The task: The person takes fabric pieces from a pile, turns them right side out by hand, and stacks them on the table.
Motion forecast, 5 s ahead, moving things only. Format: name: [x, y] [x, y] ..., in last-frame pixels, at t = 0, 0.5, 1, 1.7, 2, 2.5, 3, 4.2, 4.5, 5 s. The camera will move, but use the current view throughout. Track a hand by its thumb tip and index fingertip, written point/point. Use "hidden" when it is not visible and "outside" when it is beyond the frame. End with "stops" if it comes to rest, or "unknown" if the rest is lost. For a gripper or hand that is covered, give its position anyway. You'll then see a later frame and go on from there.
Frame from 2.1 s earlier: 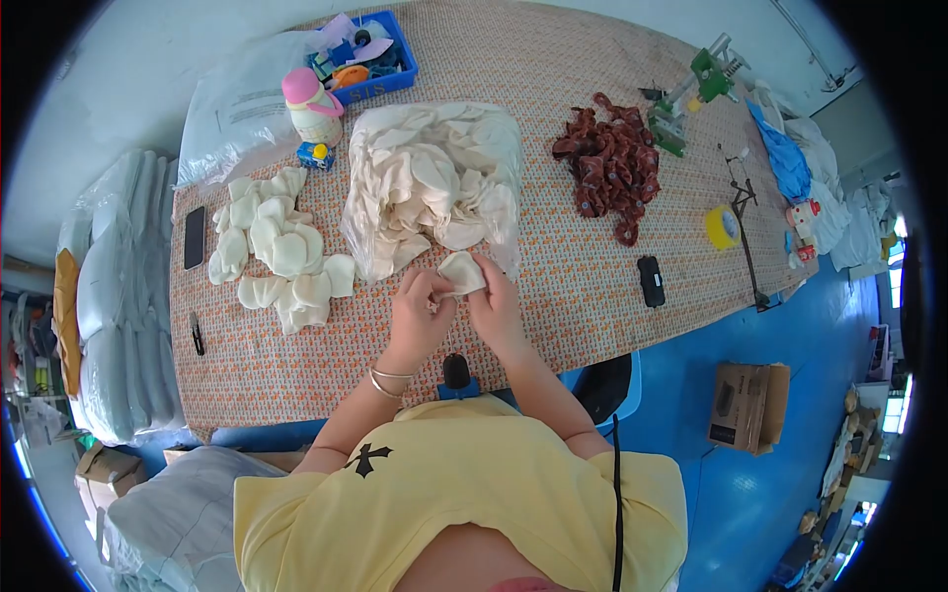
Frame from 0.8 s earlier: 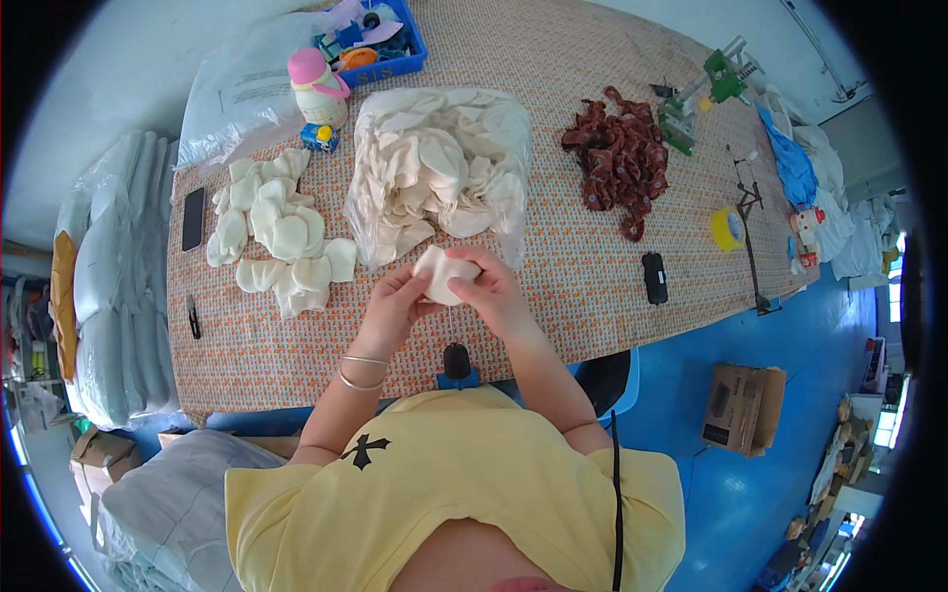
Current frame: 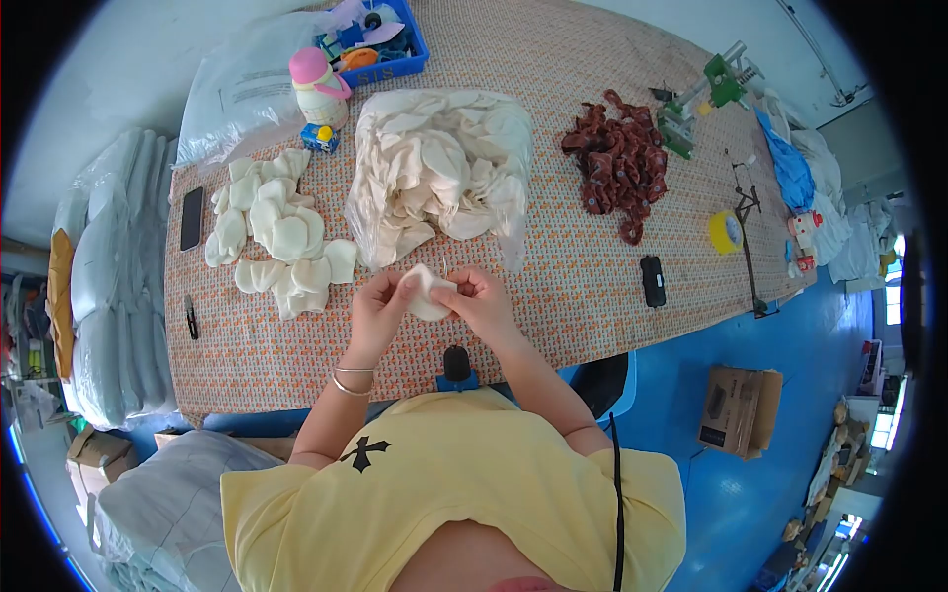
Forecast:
cream fabric piece: [427, 293] [269, 272] [279, 257] [279, 257] [279, 257] [279, 257] [279, 257] hidden hidden hidden
cream fabric piece: hidden [441, 229] [477, 260] [456, 258] [476, 273] [452, 286] [438, 262] [260, 244] stops
cream fabric piece: hidden hidden hidden hidden hidden hidden hidden [462, 229] [458, 241] [448, 245]
left hand: [404, 280]/[405, 276] [289, 267]/[261, 254] [449, 282]/[460, 258] [444, 270]/[443, 257] [433, 286]/[436, 276] [427, 262]/[444, 264] [415, 266]/[421, 265] [424, 273]/[416, 238] [453, 260]/[450, 244] [441, 265]/[442, 251]
right hand: [445, 289]/[441, 277] [433, 245]/[435, 237] [484, 244]/[481, 231] [466, 279]/[460, 250] [469, 270]/[471, 244] [471, 280]/[450, 258] [452, 267]/[455, 233] [478, 252]/[479, 234] [466, 267]/[467, 243] [454, 270]/[459, 249]

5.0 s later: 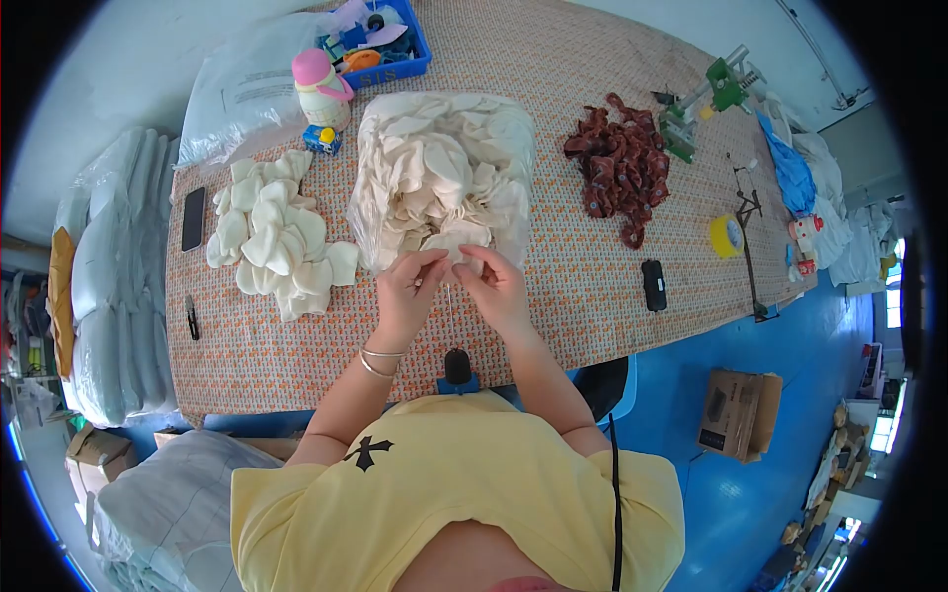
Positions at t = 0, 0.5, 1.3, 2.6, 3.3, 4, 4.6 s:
cream fabric piece: [450, 250] [456, 272] [455, 311] [413, 283] [274, 239] stops
cream fabric piece: [468, 232] [468, 232] [468, 232] [468, 232] [452, 264] [456, 277] [432, 305]
left hand: [443, 269]/[444, 255] [440, 275]/[444, 262] [441, 269]/[454, 281] [388, 280]/[391, 275] [415, 278]/[416, 252] [446, 276]/[443, 268] [410, 280]/[422, 290]
right hand: [456, 274]/[461, 253] [463, 280]/[462, 261] [464, 315]/[456, 317] [445, 277]/[448, 255] [466, 278]/[470, 263] [460, 281]/[466, 263] [460, 308]/[448, 291]

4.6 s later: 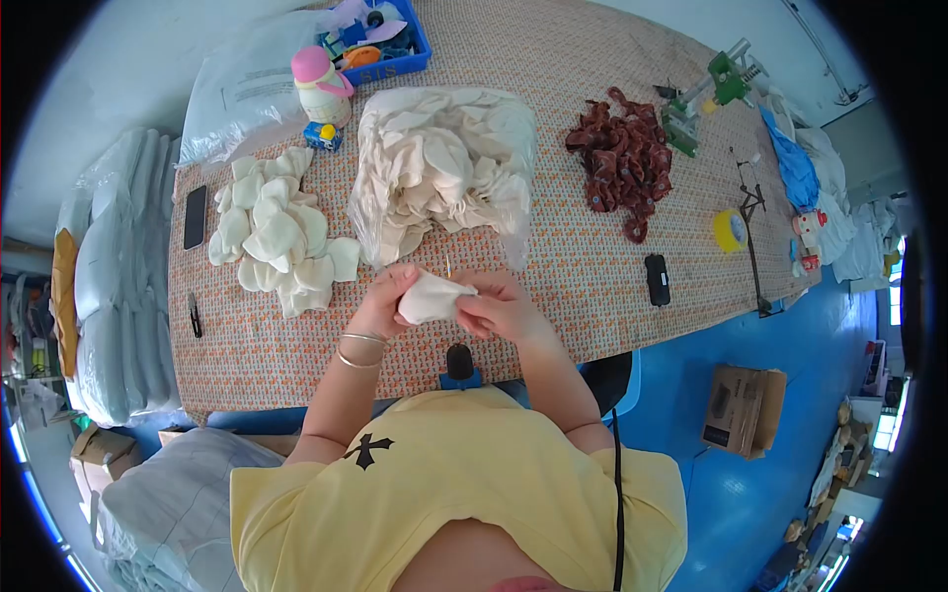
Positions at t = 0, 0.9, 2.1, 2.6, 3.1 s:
cream fabric piece: [432, 299] [425, 275] [294, 258] stops
cream fabric piece: hidden hidden [470, 243] [467, 252] [467, 264]
left hand: [411, 275]/[423, 285] [402, 266]/[411, 259] [448, 284]/[446, 258] [448, 286]/[446, 264] [452, 283]/[450, 274]
right hand: [461, 302]/[449, 285] [446, 285]/[439, 253] [490, 243]/[492, 234] [482, 269]/[483, 248] [474, 273]/[478, 241]

